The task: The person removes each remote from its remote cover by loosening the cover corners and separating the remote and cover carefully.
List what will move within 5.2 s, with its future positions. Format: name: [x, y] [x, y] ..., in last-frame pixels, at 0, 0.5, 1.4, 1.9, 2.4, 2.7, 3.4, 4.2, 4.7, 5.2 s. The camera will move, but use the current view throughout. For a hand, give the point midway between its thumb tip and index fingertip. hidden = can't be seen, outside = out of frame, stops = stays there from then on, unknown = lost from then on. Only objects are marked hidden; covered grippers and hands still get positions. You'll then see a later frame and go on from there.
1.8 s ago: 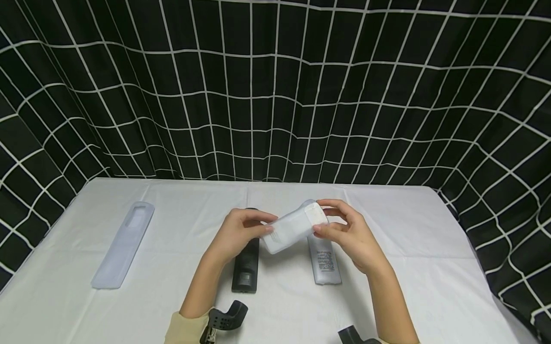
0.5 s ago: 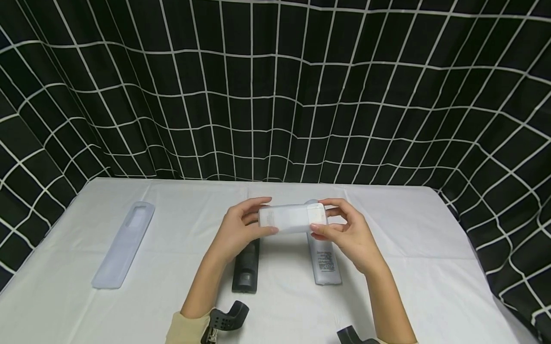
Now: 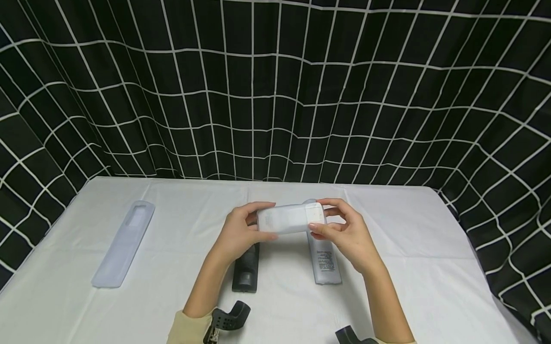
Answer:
left hand: [288, 216] [287, 216] [287, 216] [285, 215] [285, 215] [285, 216] [284, 216] [275, 203] stops

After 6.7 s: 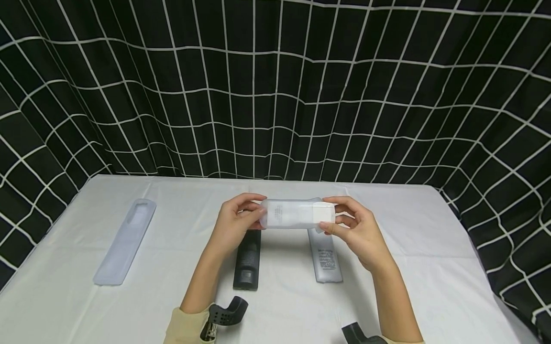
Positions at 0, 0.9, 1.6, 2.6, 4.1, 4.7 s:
small white remote: [301, 214] [303, 214] [304, 214] [306, 213] [310, 212] [313, 212]
short translucent remote cover: [293, 214] [291, 214] [288, 213] [285, 213] [281, 212] [278, 212]
left hand: [278, 202] [277, 202] [274, 201] [271, 201] [267, 201] [265, 200]
right hand: [330, 210] [331, 211] [332, 211] [334, 210] [339, 210] [341, 209]

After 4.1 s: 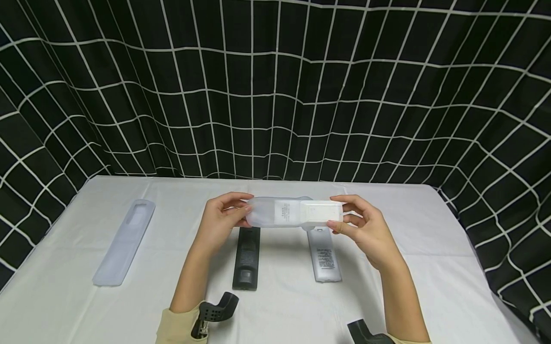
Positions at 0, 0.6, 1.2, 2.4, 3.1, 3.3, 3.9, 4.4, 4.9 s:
small white remote: [309, 212] [312, 212] [314, 212] [320, 211] [324, 209] [322, 210] [318, 213] [315, 213] [314, 209]
short translucent remote cover: [280, 212] [277, 212] [275, 212] [277, 214] [284, 227] [281, 232] [281, 244] [288, 249] [292, 248]
left hand: [266, 201] [264, 200] [261, 200] [263, 204] [279, 215] [285, 219] [295, 222] [300, 224] [301, 224]
right hand: [337, 210] [339, 209] [341, 209] [344, 204] [350, 196] [349, 197] [342, 196] [341, 193] [335, 195]

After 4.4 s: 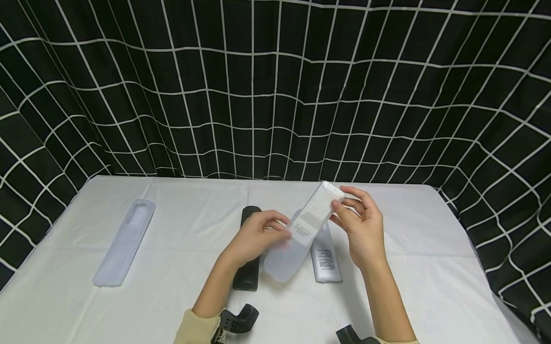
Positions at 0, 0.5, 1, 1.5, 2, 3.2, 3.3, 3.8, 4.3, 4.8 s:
small white remote: [316, 213] [314, 210] [317, 210] [319, 207] [321, 205] [326, 200] [328, 199] [327, 204] [322, 207] [319, 207]
short translucent remote cover: [288, 249] [293, 249] [294, 250] [293, 249] [292, 249] [288, 250] [288, 249] [283, 241] [282, 237] [277, 232]
left hand: [301, 224] [302, 224] [303, 225] [302, 225] [302, 226] [297, 227] [297, 227] [292, 221] [288, 218] [283, 215]
right hand: [342, 193] [336, 195] [338, 194] [340, 194] [343, 192] [349, 189] [352, 188] [351, 189] [345, 192] [343, 193]

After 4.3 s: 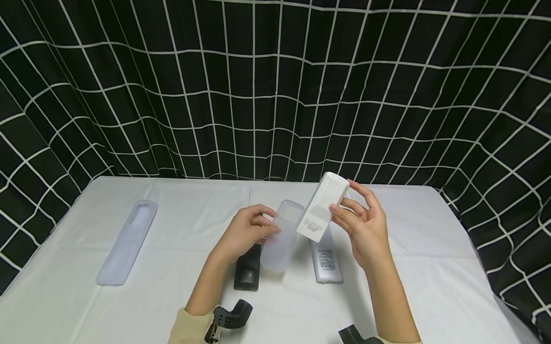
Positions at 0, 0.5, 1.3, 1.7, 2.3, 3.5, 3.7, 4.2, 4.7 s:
small white remote: [323, 207] [320, 208] [313, 213] [307, 218] [299, 224] [289, 236] [287, 238] [285, 242] [287, 244]
short translucent remote cover: [282, 237] [278, 233] [254, 229] [241, 229] [222, 230] [188, 236] [182, 237] [175, 240] [171, 240]
left hand: [289, 218] [284, 216] [262, 213] [251, 213] [234, 213] [203, 218] [198, 219] [190, 221] [187, 222]
right hand: [345, 192] [343, 193] [335, 196] [330, 199] [321, 205] [309, 214] [307, 216] [305, 218] [304, 221]

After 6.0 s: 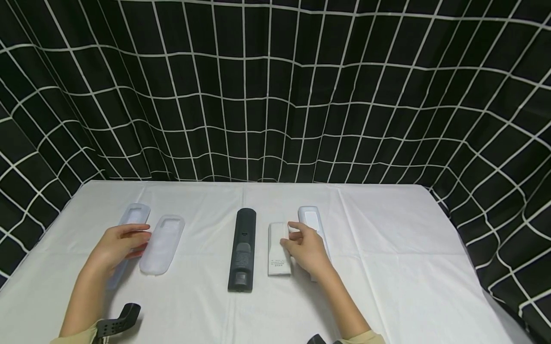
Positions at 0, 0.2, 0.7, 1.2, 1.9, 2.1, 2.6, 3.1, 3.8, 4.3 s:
left hand: [172, 226] [171, 226] [174, 225] [181, 221] [204, 216] [210, 215] [235, 212] [269, 210] [295, 210] [309, 215]
right hand: [297, 227] [297, 228] [301, 225] [309, 221] [318, 216] [320, 214] [324, 212] [326, 210] [332, 210] [335, 210]

